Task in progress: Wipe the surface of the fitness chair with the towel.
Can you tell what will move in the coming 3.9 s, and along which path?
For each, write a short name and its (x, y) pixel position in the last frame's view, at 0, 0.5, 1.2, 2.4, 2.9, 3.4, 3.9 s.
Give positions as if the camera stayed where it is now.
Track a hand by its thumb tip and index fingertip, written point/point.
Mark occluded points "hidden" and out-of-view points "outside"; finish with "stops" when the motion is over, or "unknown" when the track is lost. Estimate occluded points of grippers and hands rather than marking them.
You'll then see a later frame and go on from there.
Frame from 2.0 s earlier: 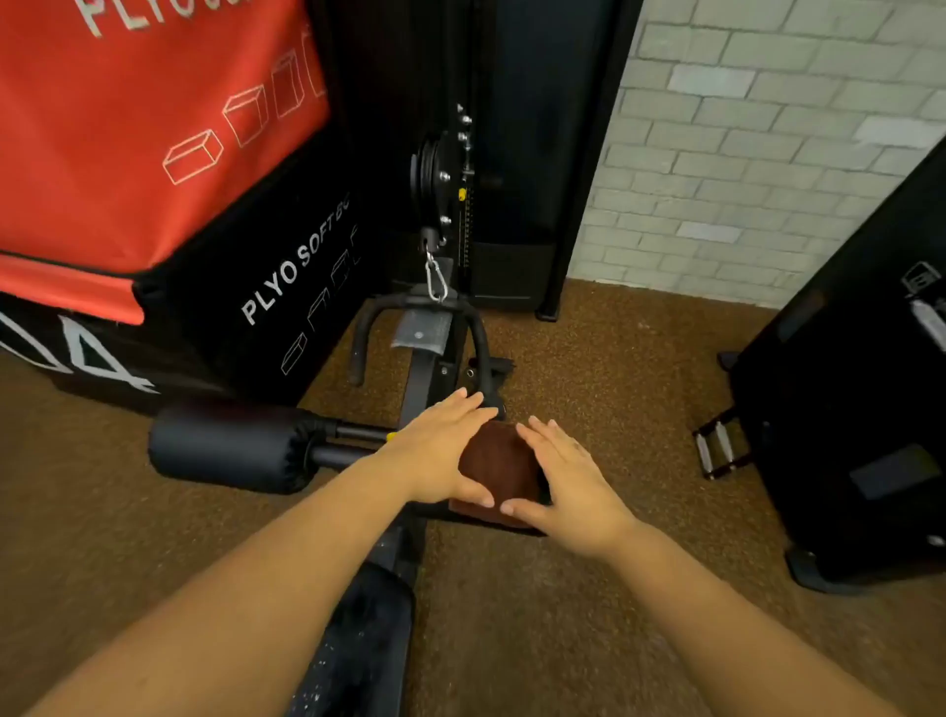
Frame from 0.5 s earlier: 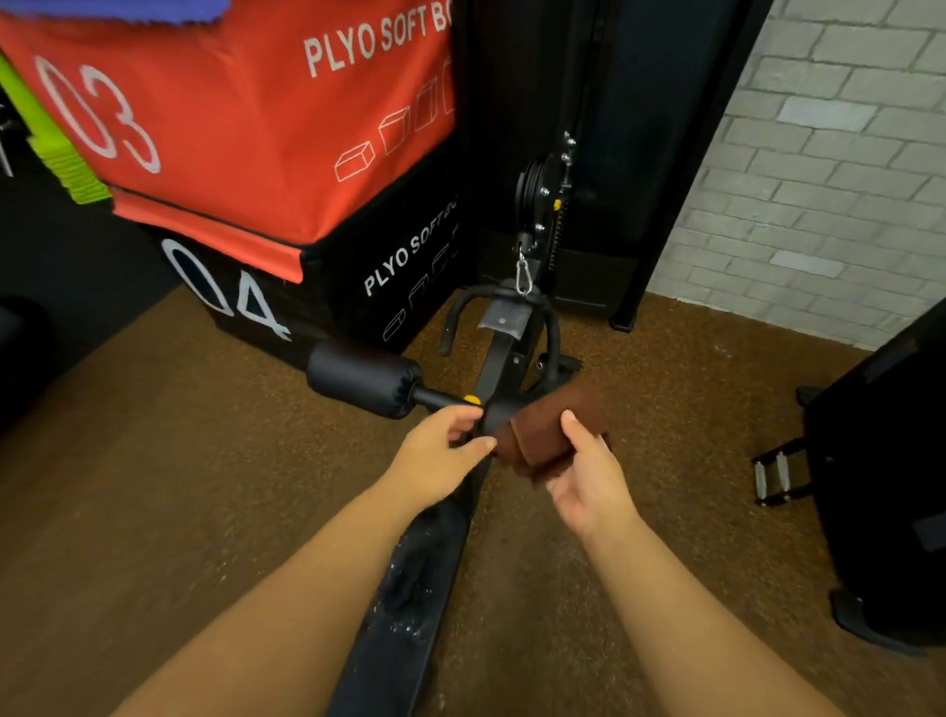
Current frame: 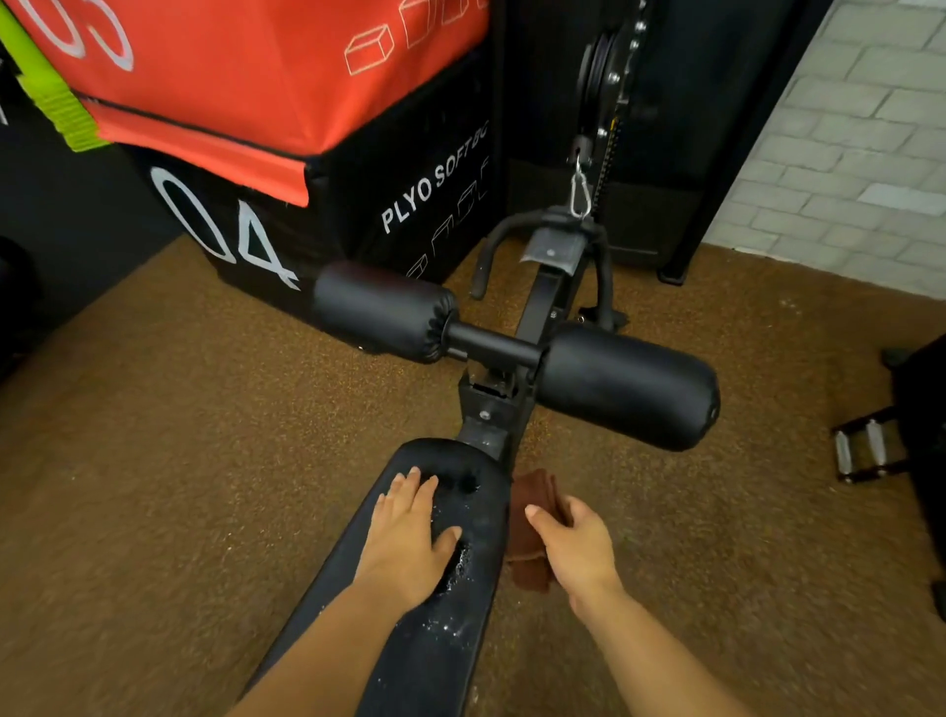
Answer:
brown towel: (532, 528) (463, 481) (468, 449) (405, 516) (437, 518) (476, 483) (470, 489)
left hand: (458, 514)/(430, 461) (431, 504)/(406, 458) (457, 550)/(366, 477) (460, 577)/(388, 531) (454, 575)/(377, 532) (451, 570)/(355, 525) (451, 566)/(356, 522)
right hand: (531, 506)/(538, 496) (477, 510)/(459, 483) (481, 467)/(470, 445) (425, 543)/(399, 525) (464, 544)/(432, 525) (501, 501)/(476, 482) (493, 513)/(466, 490)

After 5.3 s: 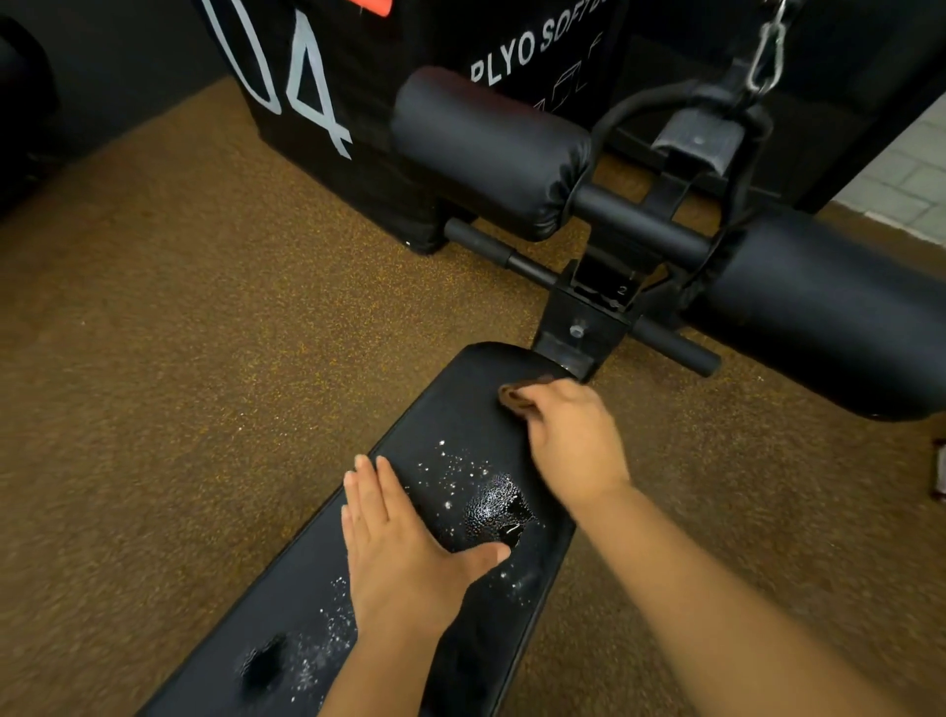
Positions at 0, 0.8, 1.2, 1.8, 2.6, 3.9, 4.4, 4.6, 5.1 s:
brown towel: (523, 398) (563, 479) (558, 502) (480, 545) (490, 479) (486, 451) (462, 444) (390, 515) (430, 418)
left hand: (510, 529)/(366, 443) (511, 544)/(373, 453) (509, 583)/(364, 478) (509, 606)/(366, 489) (506, 601)/(359, 490) (479, 604)/(323, 495) (480, 607)/(327, 493) (481, 606)/(327, 493) (460, 624)/(291, 519)
right hand: (537, 419)/(521, 396) (588, 491)/(561, 465) (579, 499)/(554, 473) (506, 581)/(481, 550) (504, 473)/(485, 448) (497, 443)/(478, 422) (473, 447)/(455, 426) (404, 532)/(382, 518) (438, 445)/(432, 409)

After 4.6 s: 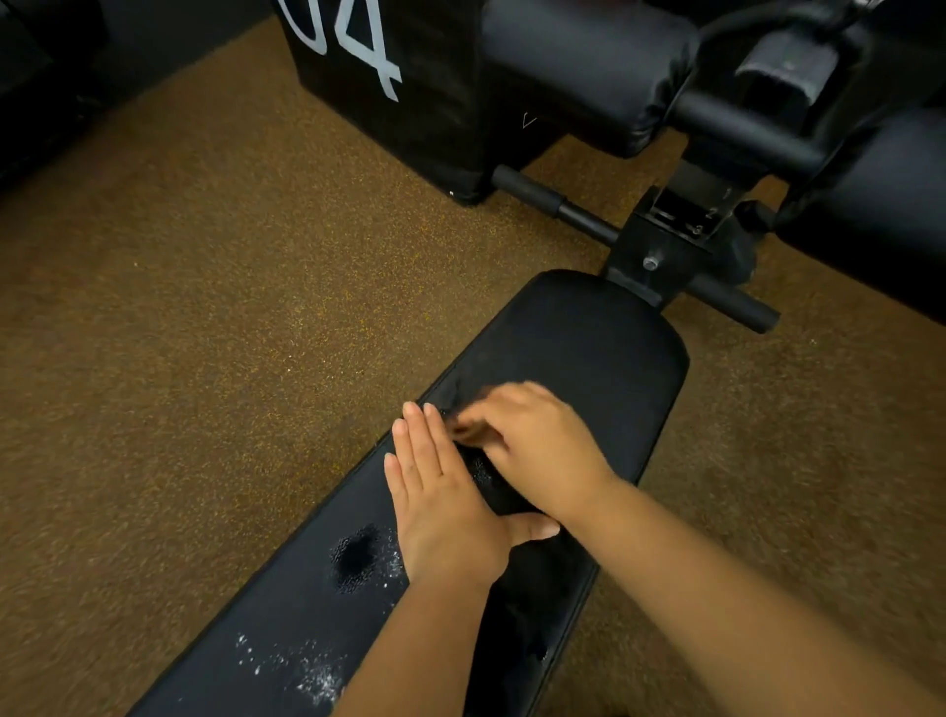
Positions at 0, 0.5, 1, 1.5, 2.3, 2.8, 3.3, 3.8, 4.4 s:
brown towel: (473, 426) (508, 339) (489, 370) (491, 462) (505, 529) (449, 531) (482, 537) (539, 544) (529, 503)
left hand: (567, 511)/(415, 399) (554, 520)/(385, 418) (560, 517)/(405, 417) (549, 510)/(385, 412) (478, 563)/(515, 499) (426, 581)/(458, 512) (448, 608)/(480, 516) (527, 586)/(543, 518) (542, 519)/(502, 470)
right hand: (487, 443)/(464, 428) (515, 366)/(510, 330) (515, 375)/(489, 360) (499, 446)/(474, 383) (552, 388)/(534, 370) stops

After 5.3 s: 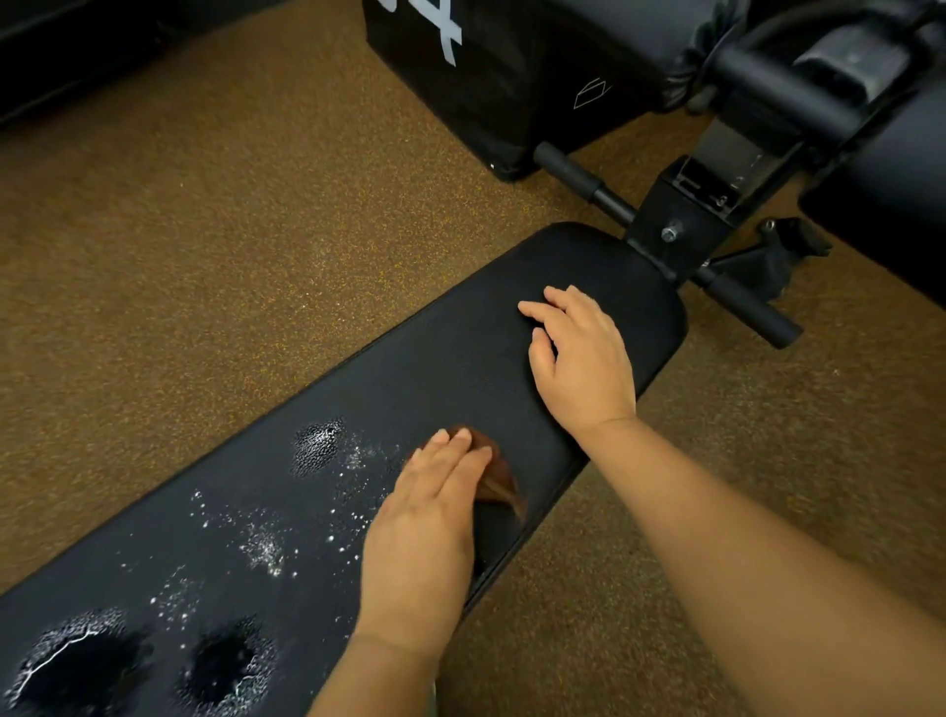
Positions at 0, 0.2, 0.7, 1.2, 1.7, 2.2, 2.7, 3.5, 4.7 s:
brown towel: (482, 470) (494, 499) (524, 524) (476, 524) (446, 524) (432, 517) (406, 516) (400, 442) (355, 371)
left hand: (459, 496)/(483, 456) (487, 534)/(512, 494) (515, 558)/(537, 527) (467, 565)/(489, 515) (441, 575)/(462, 517) (423, 562)/(451, 514) (387, 559)/(422, 511) (394, 474)/(411, 431) (292, 530)/(273, 469)
right hand: (543, 329)/(529, 302) (518, 391)/(506, 348) (530, 414)/(506, 376) (529, 414)/(502, 375) (526, 414)/(502, 377) (485, 440)/(459, 409) (489, 446)/(465, 414) (488, 442)/(462, 413) (372, 388)/(344, 358)

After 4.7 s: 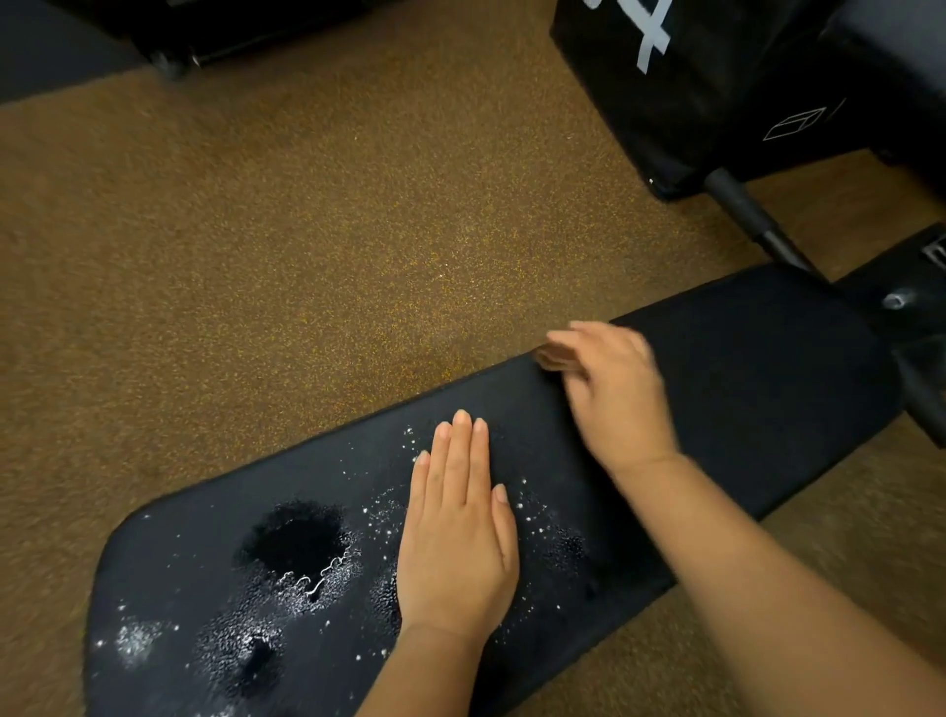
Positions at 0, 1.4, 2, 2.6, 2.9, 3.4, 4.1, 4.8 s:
brown towel: (559, 358) (540, 536) (652, 495) (535, 630) (625, 554) (579, 542) (617, 528) (533, 633)
left hand: (494, 487)/(475, 427) (456, 542)/(435, 474) (453, 547)/(435, 473) (456, 544)/(438, 471) (456, 547)/(438, 472) (456, 544)/(437, 473) (401, 593)/(373, 518) (403, 590)/(375, 521)
right hand: (571, 378)/(551, 343) (576, 553)/(533, 525) (677, 527)/(640, 484) (566, 653)/(524, 612) (651, 597)/(618, 539) (608, 586)/(576, 526) (625, 555)/(607, 517) (558, 663)/(533, 629)

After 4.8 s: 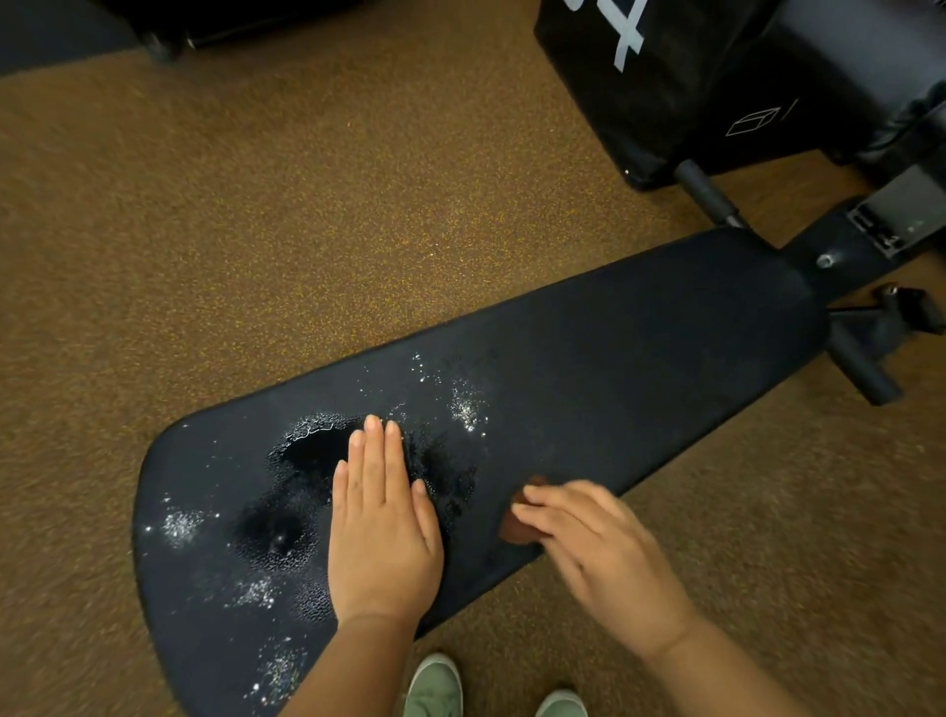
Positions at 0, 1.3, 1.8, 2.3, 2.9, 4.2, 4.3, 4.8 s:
brown towel: (525, 514) (471, 452) (474, 438) (488, 395) (482, 341) (434, 407) (424, 441) (407, 469)
left hand: (415, 482)/(389, 429) (403, 431)/(382, 381) (399, 424)/(382, 374) (392, 402)/(369, 357) (393, 403)/(370, 360) (408, 421)/(430, 396) (402, 460)/(425, 430) (390, 500)/(416, 456)
right hand: (545, 537)/(525, 510) (490, 464)/(468, 447) (496, 444)/(471, 429) (510, 400)/(489, 383) (506, 345)/(488, 329) (531, 373)/(528, 340) stops

